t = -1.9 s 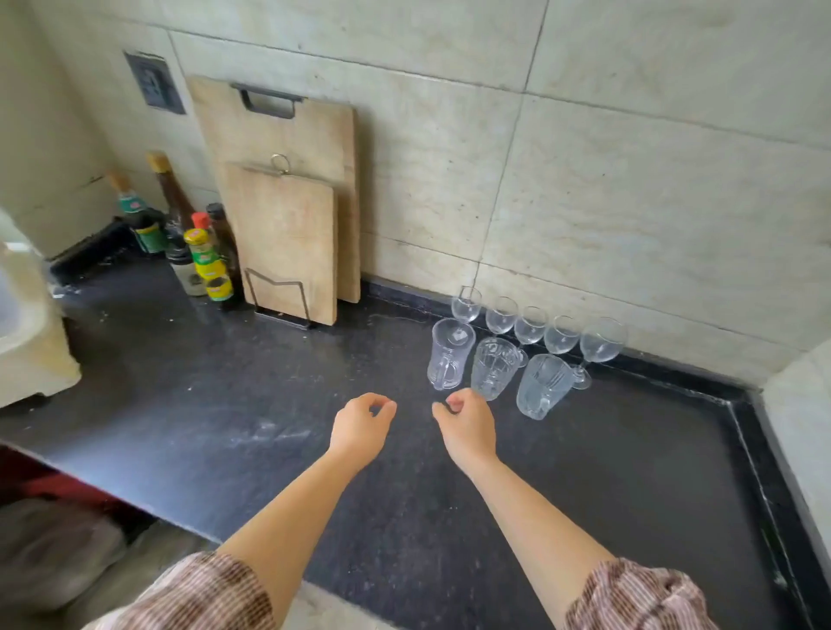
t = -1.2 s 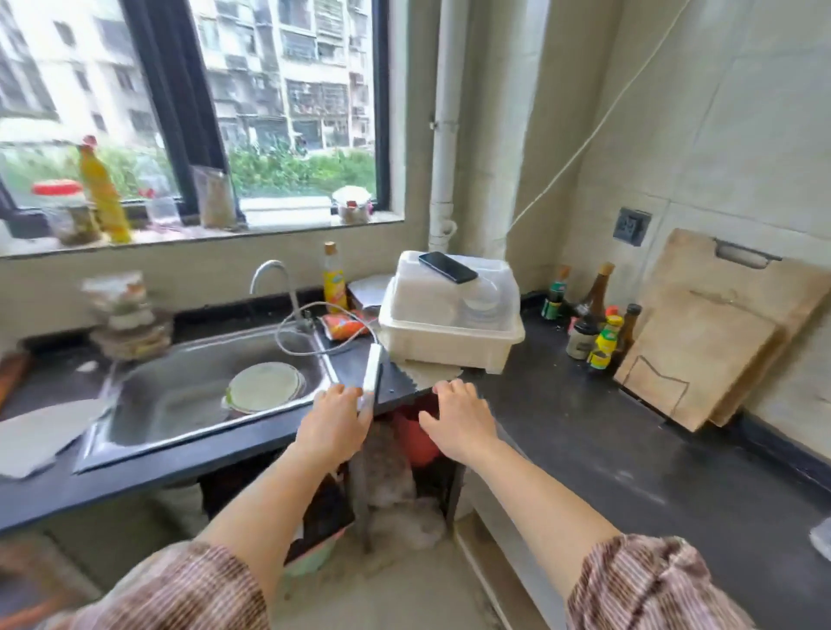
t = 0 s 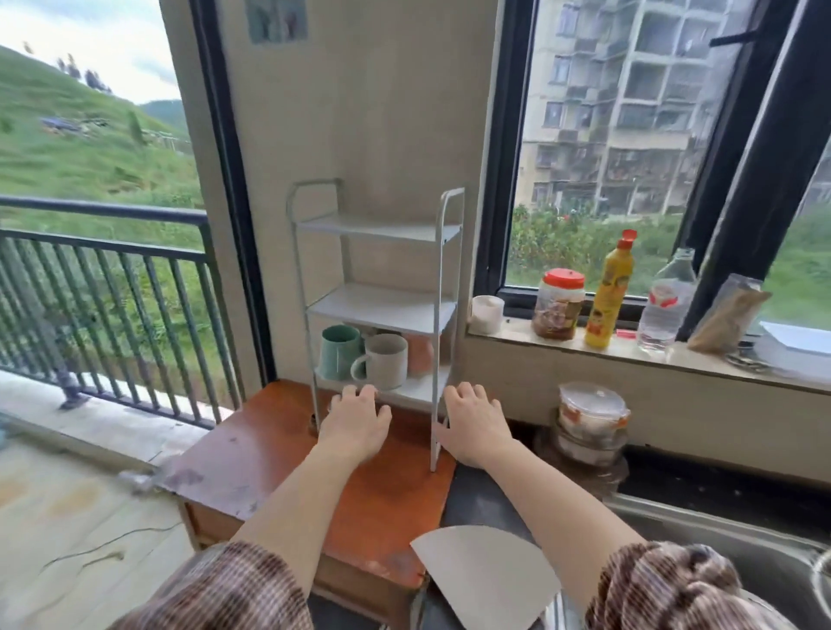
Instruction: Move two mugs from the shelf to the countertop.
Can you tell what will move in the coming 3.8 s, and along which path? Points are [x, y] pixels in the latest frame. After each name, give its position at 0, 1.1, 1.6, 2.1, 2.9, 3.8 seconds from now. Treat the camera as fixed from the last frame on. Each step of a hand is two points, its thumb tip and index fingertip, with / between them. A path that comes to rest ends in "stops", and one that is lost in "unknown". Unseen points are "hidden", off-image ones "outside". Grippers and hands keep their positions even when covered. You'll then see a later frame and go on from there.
mint green mug: [340, 352] [330, 343] [324, 350] [351, 391] outside hidden
white mug with printed picture: [384, 361] [377, 354] [383, 368] [415, 412] outside hidden
left hand: [384, 402]/[372, 393] [337, 352]/[338, 365] [326, 343]/[328, 368] [346, 380]/[342, 396] outside unknown
right hand: [434, 418]/[444, 395] [358, 365]/[354, 363] [382, 361]/[386, 379] [426, 406]/[432, 425] outside unknown

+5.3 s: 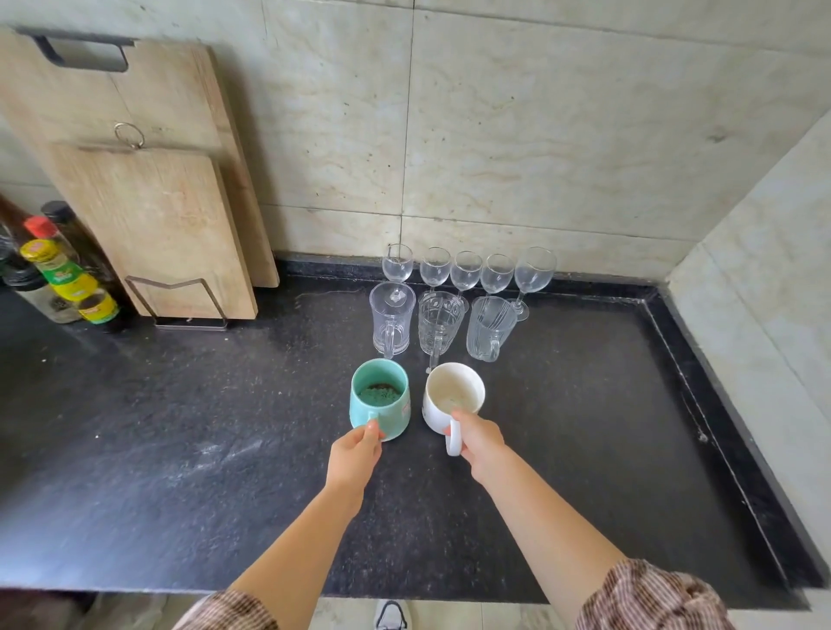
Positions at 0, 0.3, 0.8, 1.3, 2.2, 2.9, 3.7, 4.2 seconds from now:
left hand: [373, 422]/[386, 438] [378, 427]/[390, 436] [367, 421]/[367, 430] [130, 525]/[140, 520] unknown
right hand: [451, 414]/[448, 431] [454, 423]/[451, 440] [460, 410]/[479, 420] [214, 493]/[231, 461] unknown

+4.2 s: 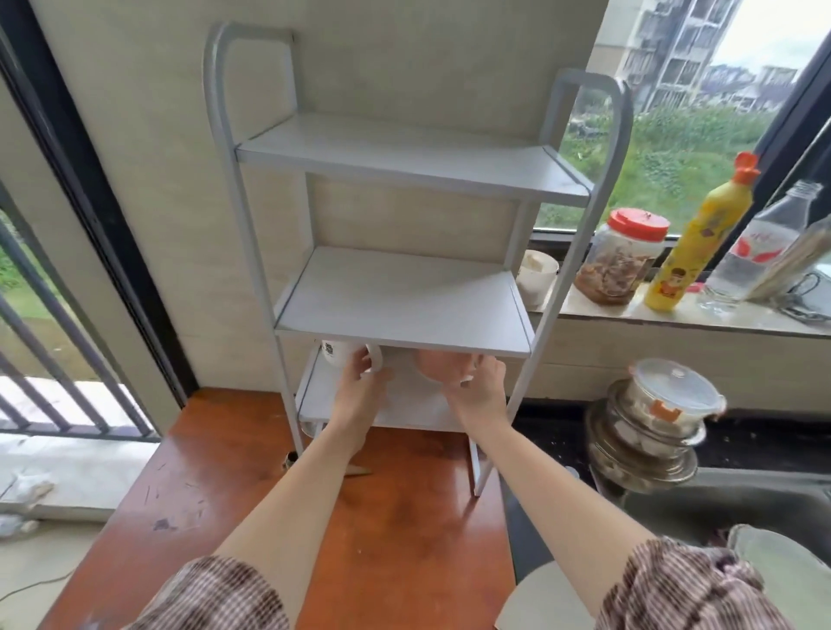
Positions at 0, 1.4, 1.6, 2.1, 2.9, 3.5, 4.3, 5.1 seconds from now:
white ceramic mug: [347, 355] [373, 400] [409, 425] outside hidden hidden hidden hidden
salmon pink mug: [444, 365] [460, 424] [510, 455] outside hidden hidden hidden hidden
left hand: [387, 371]/[381, 348] [366, 399]/[361, 417] [410, 439]/[406, 449] outside unknown
right hand: [444, 380]/[463, 357] [481, 420]/[481, 439] [549, 460]/[537, 478] outside unknown

